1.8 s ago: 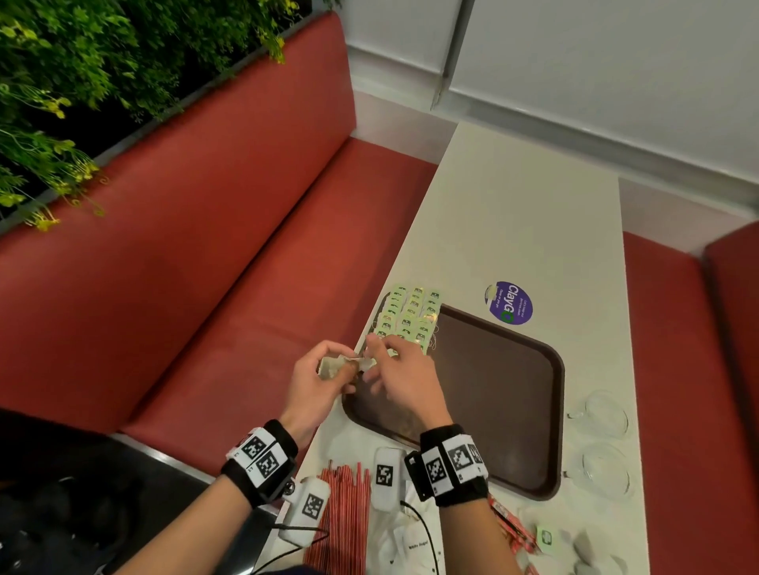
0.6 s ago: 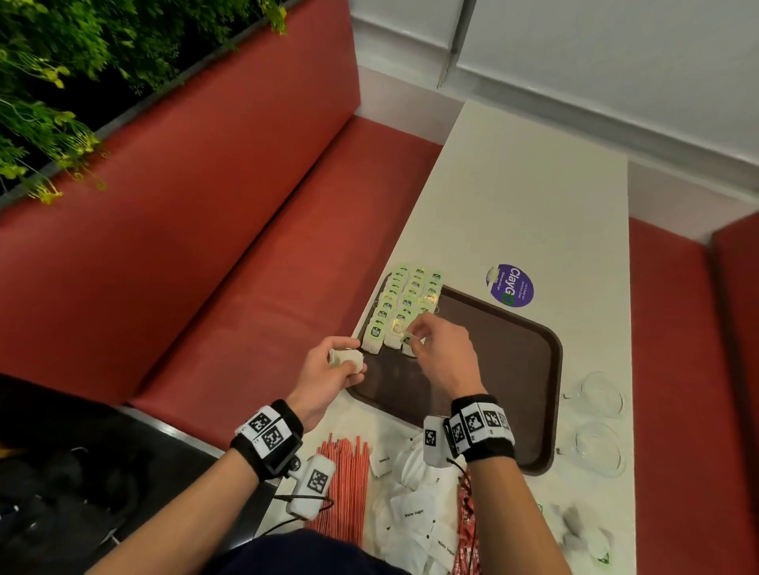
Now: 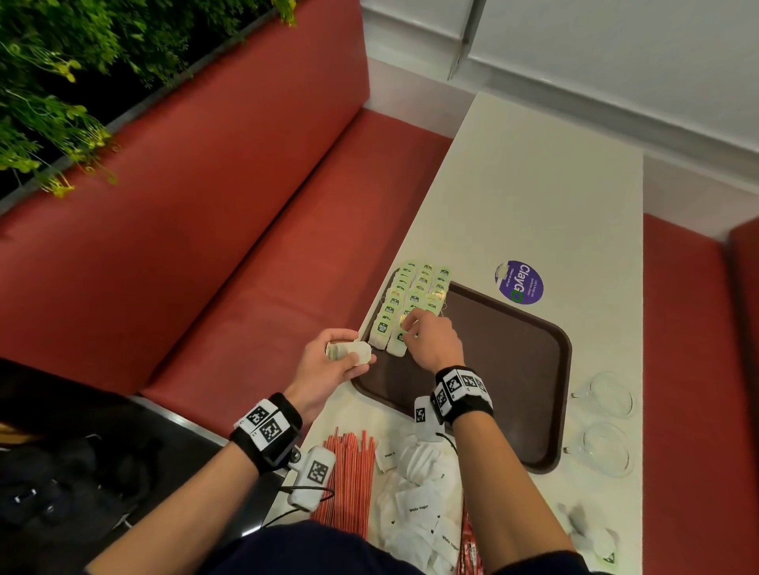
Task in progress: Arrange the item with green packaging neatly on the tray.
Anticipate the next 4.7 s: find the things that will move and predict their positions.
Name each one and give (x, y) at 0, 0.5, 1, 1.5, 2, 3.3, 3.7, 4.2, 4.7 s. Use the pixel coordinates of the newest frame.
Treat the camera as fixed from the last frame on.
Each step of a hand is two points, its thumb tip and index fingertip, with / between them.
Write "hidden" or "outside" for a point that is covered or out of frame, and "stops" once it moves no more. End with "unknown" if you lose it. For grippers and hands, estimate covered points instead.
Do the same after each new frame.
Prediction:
green-tagged tea bag: (359, 352) (363, 348) (381, 360) (406, 362) (434, 347) hidden hidden (411, 330) (419, 345)
green-tagged tea bag: (339, 351) (340, 347) (351, 355) (374, 371) (374, 370) (381, 344) (370, 351) (380, 342) (380, 342)
left hand: (358, 357)/(356, 339) (361, 352)/(359, 334) (386, 359)/(384, 352) (394, 353)/(402, 363) (380, 363)/(387, 352) (376, 354)/(372, 340) (350, 359)/(357, 342) (361, 349)/(366, 332) (376, 346)/(384, 330)
right hand: (410, 336)/(401, 330) (408, 323)/(402, 311) (387, 370)/(388, 357) (413, 365)/(419, 368) (436, 346)/(436, 339) (389, 337)/(391, 338) (374, 343)/(374, 342) (411, 330)/(413, 321) (416, 351)/(424, 337)

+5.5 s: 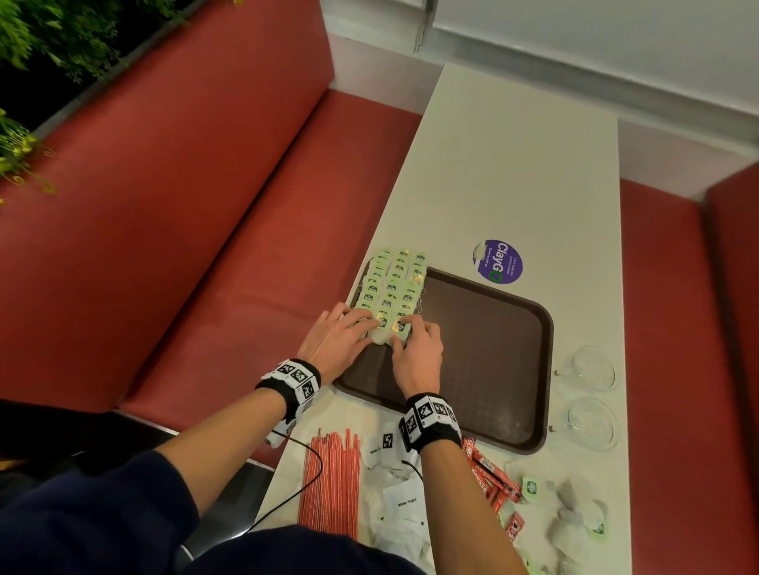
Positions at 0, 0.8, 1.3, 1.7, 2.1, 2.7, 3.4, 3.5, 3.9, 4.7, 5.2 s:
green-tagged tea bag: (533, 488) (533, 488) (535, 490) (536, 490) (538, 491) (496, 441) (372, 336) (375, 337) stops
green-tagged tea bag: hidden hidden hidden (573, 545) (587, 559) (571, 512) (411, 352) (404, 348) (394, 344) (397, 338) (397, 335)
left hand: (368, 339)/(375, 323) (374, 329)/(381, 314) (407, 450)/(416, 452) (539, 522)/(528, 515) (535, 492)/(534, 470) (492, 446)/(494, 440) (360, 324)/(375, 320) (365, 327)/(378, 320) (374, 323)/(382, 315) (354, 336)/(367, 324) (359, 339)/(372, 327)
right hand: (396, 338)/(402, 322) (419, 337)/(427, 320) (524, 479)/(525, 474) (587, 555)/(602, 569) (594, 565)/(603, 570) (569, 507)/(573, 501) (419, 349)/(416, 349) (411, 344)/(409, 340) (401, 336)/(400, 332) (398, 342)/(404, 327) (392, 343)/(402, 326)

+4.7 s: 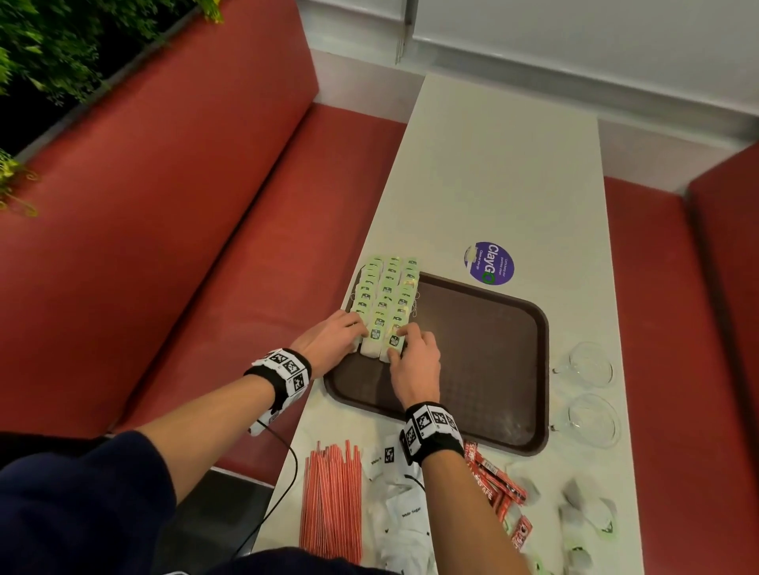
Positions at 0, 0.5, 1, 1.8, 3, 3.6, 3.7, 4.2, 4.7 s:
bunch of green-tagged tea bags: hidden hidden hidden outside (535, 481) (495, 433) (492, 429) (467, 413) (431, 367)
green-tagged tea bag: hidden hidden hidden hidden (564, 525) (525, 481) (516, 483) (478, 463) (454, 425)
left hand: (349, 345)/(362, 333) (354, 348)/(367, 335) (407, 397)/(417, 396) outside (583, 497)/(548, 494) (534, 451)/(521, 461) (528, 447)/(514, 454) (492, 426)/(485, 433) (465, 372)/(462, 375)
right hand: (394, 349)/(399, 334) (388, 350)/(397, 332) (482, 385)/(482, 379) outside (541, 521)/(559, 503) (540, 506)/(546, 477) (534, 496)/(535, 474) (490, 468)/(490, 453) (469, 418)/(466, 409)

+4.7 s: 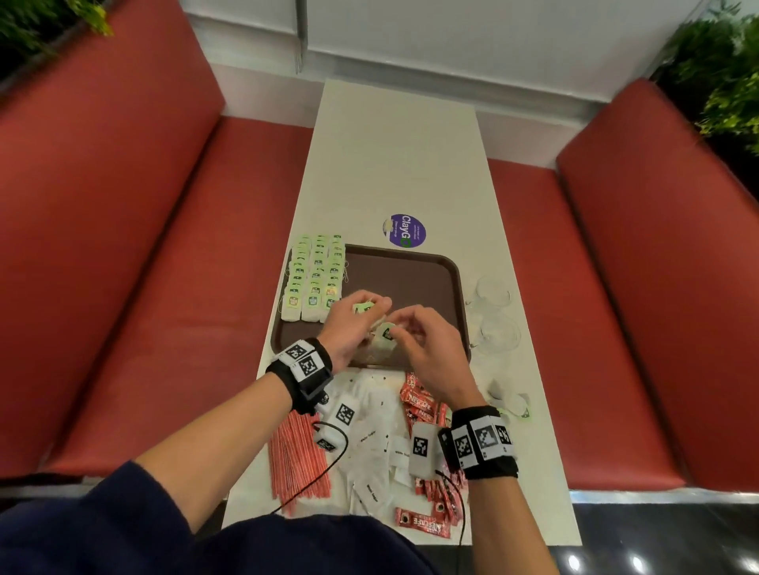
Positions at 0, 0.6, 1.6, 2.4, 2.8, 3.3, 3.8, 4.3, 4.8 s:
bunch of green-tagged tea bags: (363, 308) (320, 301) (240, 314) (266, 311) (268, 307) (272, 293) (278, 294) (276, 295) (262, 315)
green-tagged tea bag: (384, 337) (343, 291) (288, 312) hidden hidden hidden hidden hidden (291, 312)
green-tagged tea bag: hidden hidden hidden (279, 312) (300, 299) (300, 295) (302, 282) (312, 282) (310, 317)
left hand: (388, 299)/(387, 305) (347, 297)/(341, 299) (252, 292)/(256, 302) (280, 287)/(281, 302) (279, 284)/(284, 293) (297, 293)/(296, 286) (302, 293)/(298, 282) (301, 295)/(299, 289) (280, 310)/(278, 311)
right hand: (395, 329)/(391, 322) (350, 292)/(349, 287) (294, 306)/(295, 300) (285, 306)/(290, 310) (311, 294)/(317, 294) (311, 280)/(310, 296) (314, 278)/(315, 282) (312, 282)/(318, 273) (313, 319)/(314, 314)

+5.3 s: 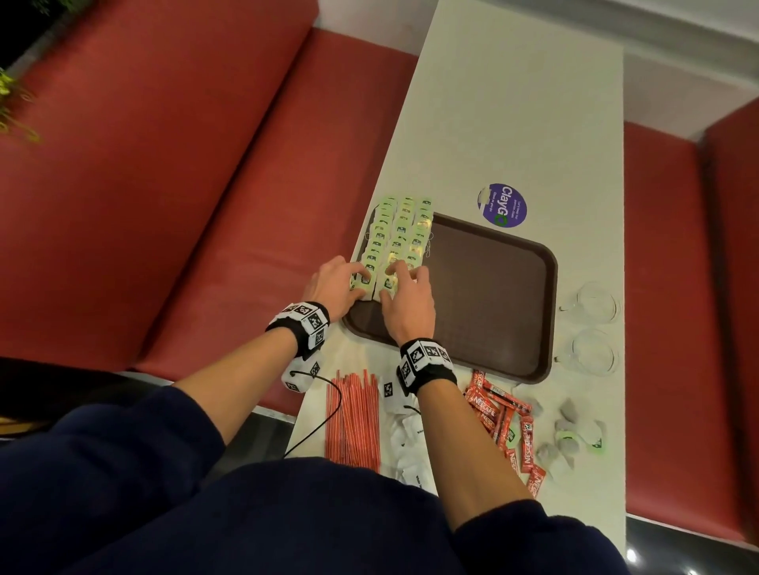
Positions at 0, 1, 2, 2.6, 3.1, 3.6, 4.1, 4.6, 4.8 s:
bunch of green-tagged tea bags: (357, 281) (379, 313) (343, 299) (346, 279) (365, 284) (368, 299) (370, 293) (371, 286) (369, 271)
green-tagged tea bag: hidden (391, 303) (402, 298) (406, 290) stops
green-tagged tea bag: hidden hidden hidden hidden hidden (382, 308) (386, 311) (415, 297) (407, 285)
left hand: (365, 291)/(367, 276) (395, 274)/(397, 295) (357, 274)/(355, 279) (375, 288)/(362, 286) (377, 294)/(378, 279) (365, 252)/(380, 283) (409, 286)/(381, 283) (407, 290)/(407, 283) (399, 274)/(398, 273)
right hand: (386, 294)/(391, 276) (397, 297)/(400, 300) (405, 293)/(411, 294) (404, 296)/(412, 286) (402, 297)/(410, 282) (396, 288)/(397, 298) (398, 305)/(401, 308) (421, 306)/(424, 292) (428, 301)/(416, 298)

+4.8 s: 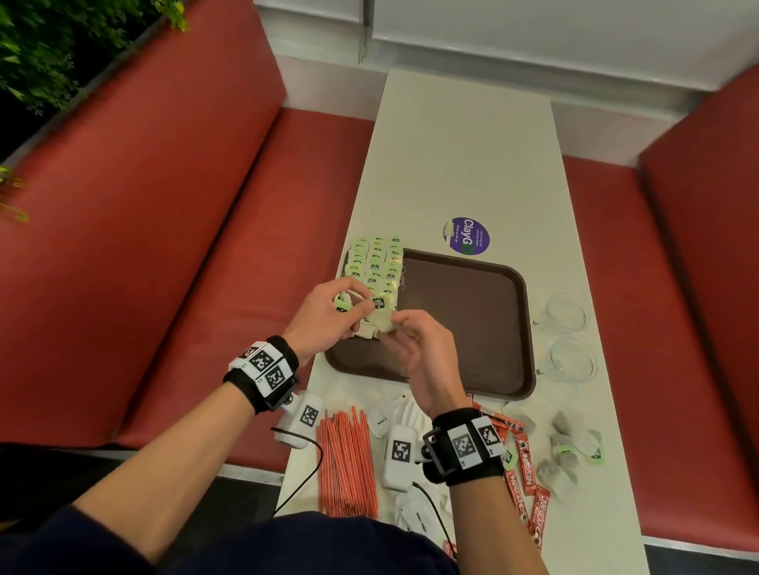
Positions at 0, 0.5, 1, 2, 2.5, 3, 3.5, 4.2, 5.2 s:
bunch of green-tagged tea bags: (343, 302) (343, 297) (342, 297) (313, 328) (317, 324) (319, 314) (321, 312) (314, 310) (337, 339)
green-tagged tea bag: (379, 312) (380, 306) (373, 295) (341, 326) (341, 327) (340, 324) (341, 314) stops
left hand: (371, 303)/(370, 302) (370, 300)/(375, 294) (368, 300)/(375, 289) (332, 333)/(328, 324) (332, 328)/(338, 306) (336, 321)/(339, 304) (334, 316)/(343, 302) (333, 313)/(328, 300) (335, 294)/(348, 317)
right hand: (401, 324)/(390, 323) (392, 308)/(385, 298) (378, 293)/(387, 292) (348, 324)/(348, 310) (338, 340)/(342, 327) (346, 338)/(353, 336) (341, 338)/(348, 323) (343, 325)/(349, 310) (353, 332)/(359, 328)

